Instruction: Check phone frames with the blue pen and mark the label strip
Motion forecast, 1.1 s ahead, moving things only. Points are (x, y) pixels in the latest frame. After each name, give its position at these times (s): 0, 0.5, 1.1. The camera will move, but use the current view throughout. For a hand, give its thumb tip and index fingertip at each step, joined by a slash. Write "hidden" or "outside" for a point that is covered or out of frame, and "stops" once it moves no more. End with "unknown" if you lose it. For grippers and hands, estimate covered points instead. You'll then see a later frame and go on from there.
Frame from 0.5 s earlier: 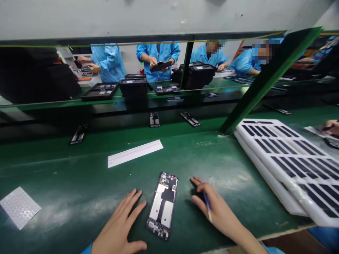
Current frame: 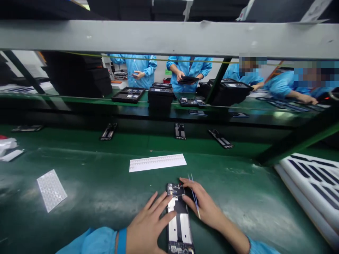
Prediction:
blue pen-like tweezers: (195, 198) (214, 181) (200, 176)
left hand: outside/(178, 212) (169, 245)/(171, 198) (137, 175)/(140, 167)
right hand: (186, 195)/(184, 188) (211, 173)/(201, 168) (188, 171)/(188, 169)

